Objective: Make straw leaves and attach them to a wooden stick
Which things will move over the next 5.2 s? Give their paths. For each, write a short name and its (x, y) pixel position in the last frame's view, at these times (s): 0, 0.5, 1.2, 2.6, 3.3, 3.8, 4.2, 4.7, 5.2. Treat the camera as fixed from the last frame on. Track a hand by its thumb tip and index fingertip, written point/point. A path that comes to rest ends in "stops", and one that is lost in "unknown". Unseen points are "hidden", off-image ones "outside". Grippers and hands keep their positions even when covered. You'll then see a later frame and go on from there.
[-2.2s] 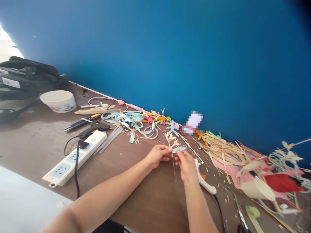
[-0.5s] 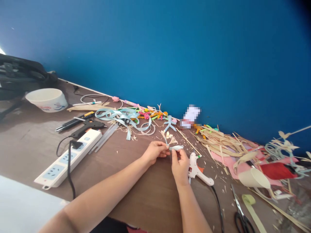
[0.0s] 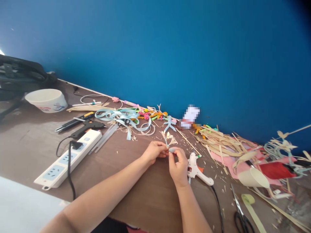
left hand: (170, 147)/(169, 148) (168, 147)/(168, 148) (169, 147)/(169, 148) (166, 145)/(168, 145) (169, 149)/(171, 150) (170, 148)/(170, 149) (171, 149)/(169, 150) (171, 149)/(170, 150) (171, 153)/(171, 150)
right hand: (172, 153)/(170, 154) (171, 154)/(168, 153) (167, 154)/(164, 154) (165, 152)/(163, 148) (169, 152)/(167, 151) (172, 150)/(172, 153) stops

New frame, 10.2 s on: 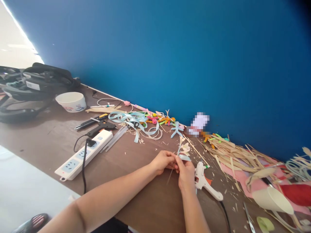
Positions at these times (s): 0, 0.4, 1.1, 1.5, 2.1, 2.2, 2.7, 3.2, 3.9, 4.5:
left hand: (179, 159)/(178, 160) (182, 161)/(179, 162) (180, 163)/(181, 163) (178, 148)/(178, 145) (177, 148)/(175, 148) (177, 147)/(174, 147) (176, 146)/(173, 148) (175, 147)/(172, 148) (173, 147)/(171, 151) (175, 149)/(175, 144)
right hand: (177, 155)/(177, 154) (180, 155)/(179, 160) (183, 155)/(181, 161) (176, 156)/(174, 161) (174, 156)/(173, 163) (175, 156)/(172, 161) (175, 156)/(172, 159) stops

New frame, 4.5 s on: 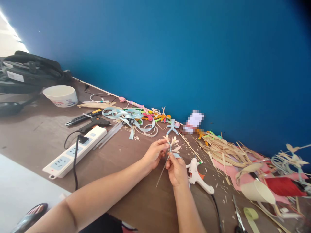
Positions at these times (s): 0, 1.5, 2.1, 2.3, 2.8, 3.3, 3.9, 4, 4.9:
left hand: (170, 146)/(170, 142) (174, 151)/(174, 155) (174, 154)/(172, 157) (174, 154)/(172, 157) (173, 158)/(173, 161) (175, 153)/(175, 153) (174, 151)/(173, 153) (173, 151)/(172, 153) (172, 148)/(171, 152)
right hand: (171, 152)/(168, 154) (177, 151)/(175, 157) (177, 151)/(176, 160) (175, 152)/(176, 158) (174, 154)/(173, 156) unknown

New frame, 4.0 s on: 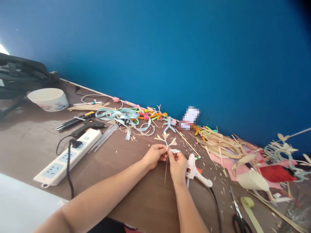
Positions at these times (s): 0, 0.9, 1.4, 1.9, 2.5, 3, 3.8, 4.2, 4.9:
straw leaf sprig wrapped with light blue ribbon: (168, 149) (168, 147) (168, 145) (167, 144) (166, 143) (166, 143) (151, 127) (151, 132) (152, 135)
left hand: (171, 148)/(170, 151) (170, 146)/(169, 150) (170, 147)/(168, 151) (169, 148)/(167, 149) (168, 146)/(164, 148) (167, 147)/(165, 150) (147, 131)/(145, 130) (147, 136)/(146, 135) (160, 158)/(156, 157)

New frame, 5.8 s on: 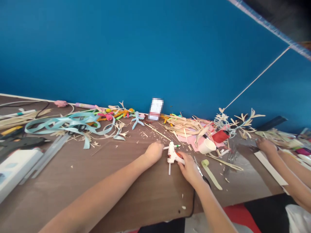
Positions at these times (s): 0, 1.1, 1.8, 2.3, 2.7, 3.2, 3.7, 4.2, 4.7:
short flat straw strip: (165, 148) (145, 156) (143, 151) (140, 160) (148, 156) (134, 142) (133, 142) (139, 148) (136, 154)
black-handled scissors: (201, 172) (201, 172) (201, 172) (201, 172) (201, 172) (204, 172) (207, 173) (148, 150) (145, 150)
left hand: (162, 149)/(163, 150) (140, 151)/(145, 159) (141, 162)/(140, 163) (141, 160)/(141, 165) (145, 169)/(143, 171) (133, 149)/(135, 150) (133, 150)/(134, 152) (138, 156)/(137, 158) (138, 153)/(137, 156)
right hand: (182, 163)/(177, 153) (152, 155)/(145, 154) (156, 138)/(154, 137) (142, 153)/(143, 155) (152, 146)/(148, 151) unknown

